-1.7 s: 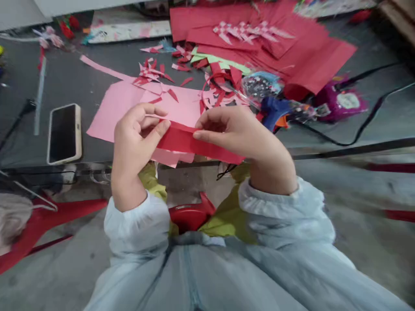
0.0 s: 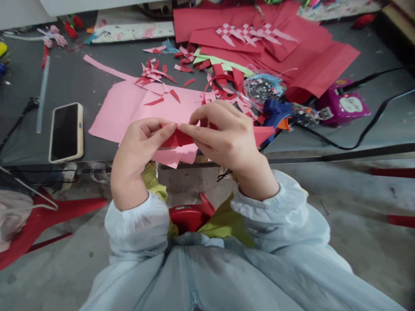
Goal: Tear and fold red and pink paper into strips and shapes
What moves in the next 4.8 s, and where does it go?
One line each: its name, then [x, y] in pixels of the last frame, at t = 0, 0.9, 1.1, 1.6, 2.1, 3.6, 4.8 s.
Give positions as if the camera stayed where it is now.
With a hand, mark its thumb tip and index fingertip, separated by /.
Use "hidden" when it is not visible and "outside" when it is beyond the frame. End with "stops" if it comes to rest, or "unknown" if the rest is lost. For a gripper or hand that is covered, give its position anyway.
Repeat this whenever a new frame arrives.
wide red paper strip: [183, 139] [184, 136] [185, 139] [181, 142] [182, 145] [162, 139] [181, 135]
left hand: [183, 124]/[179, 133] [179, 132]/[179, 128] [184, 132]/[180, 130] [192, 127]/[182, 134] [176, 122]/[167, 130] [118, 121]/[113, 118] [148, 132]/[138, 132]
right hand: [187, 127]/[178, 132] [188, 140]/[184, 138] [193, 138]/[190, 143] [182, 136]/[184, 142] [187, 141]/[190, 147] [204, 139]/[209, 144] [228, 118]/[232, 122]

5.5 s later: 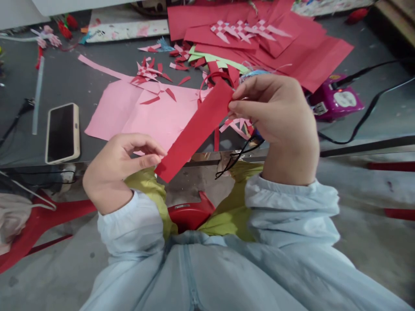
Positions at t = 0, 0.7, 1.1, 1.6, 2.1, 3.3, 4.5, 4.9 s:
wide red paper strip: [196, 131] [175, 157] [178, 159] [180, 159] [182, 164] [177, 150] [178, 155] [177, 146]
left hand: [170, 164]/[165, 158] [180, 133]/[171, 133] [184, 133]/[179, 137] [188, 122]/[184, 126] [184, 119]/[180, 124] [185, 121]/[180, 120] [179, 113]/[174, 117] [176, 110]/[172, 116]
right hand: [227, 111]/[236, 101] [185, 141]/[186, 125] [180, 134]/[186, 129] [180, 130]/[191, 126] [180, 125]/[192, 123] [179, 127]/[188, 125] [178, 123]/[185, 121] [177, 122]/[183, 122]

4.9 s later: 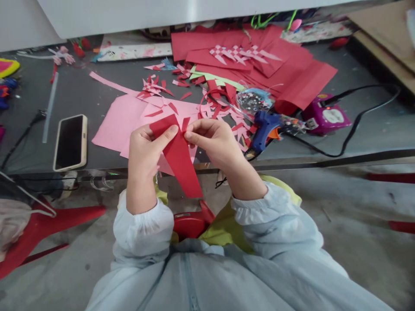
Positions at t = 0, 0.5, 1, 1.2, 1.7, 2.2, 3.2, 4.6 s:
wide red paper strip: [180, 157] [182, 151] [189, 153] [188, 152] [187, 151] [188, 147] [187, 147] [184, 143]
left hand: [180, 125]/[176, 129] [189, 127]/[182, 127] [190, 121]/[183, 122] [191, 122]/[182, 124] [191, 123]/[184, 126] [194, 126]/[185, 126] [193, 125]/[184, 126] [188, 120]/[180, 121]
right hand: [181, 135]/[186, 135] [185, 127]/[188, 130] [191, 120]/[192, 125] [188, 128]/[192, 129] [190, 120]/[192, 125] [191, 126]/[194, 127] [186, 124]/[193, 126] [191, 123]/[191, 125]

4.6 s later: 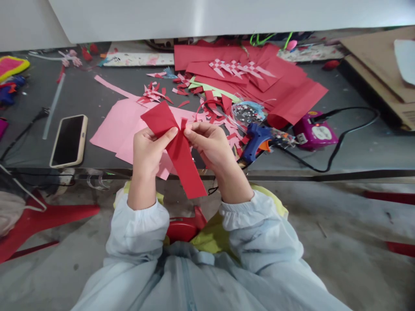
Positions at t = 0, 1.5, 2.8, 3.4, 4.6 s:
wide red paper strip: [177, 149] [173, 142] [169, 122] [168, 119] [168, 114]

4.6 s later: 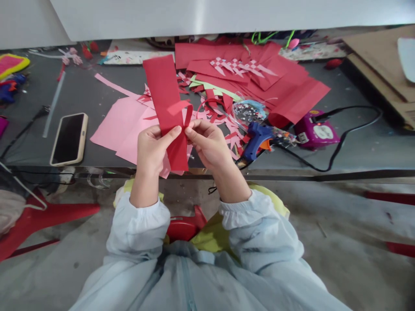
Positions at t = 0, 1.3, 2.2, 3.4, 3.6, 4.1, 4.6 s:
wide red paper strip: [169, 112] [169, 99] [166, 112] [169, 121] [166, 117] [169, 121] [164, 119]
left hand: [186, 127]/[180, 128] [183, 127]/[177, 127] [181, 125]/[175, 124] [184, 125]/[175, 124] [183, 124]/[173, 123] [183, 127]/[174, 125] [179, 123]/[170, 123]

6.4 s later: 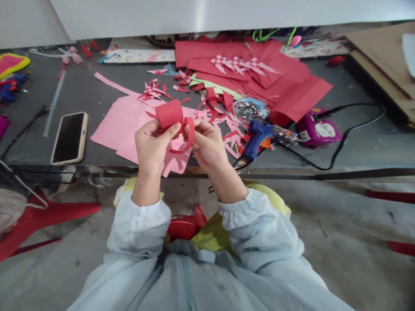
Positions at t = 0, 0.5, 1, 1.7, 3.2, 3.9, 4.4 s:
wide red paper strip: [169, 114] [160, 111] [166, 113] [174, 121] [179, 113] [176, 116] [175, 119]
thin red paper strip: [191, 135] [205, 129] [231, 124] [210, 121] [178, 136] [180, 124] [188, 130]
left hand: [187, 122]/[175, 121] [173, 120]/[166, 120] [169, 129]/[166, 136] [164, 118]/[166, 118] [186, 122]/[178, 139] [180, 122]/[179, 137] [184, 135]/[186, 143]
right hand: [183, 127]/[187, 129] [193, 114]/[197, 120] [233, 108]/[239, 105] [214, 101]/[218, 107] [185, 132]/[182, 134] [174, 140]/[174, 142] [189, 115]/[192, 126]

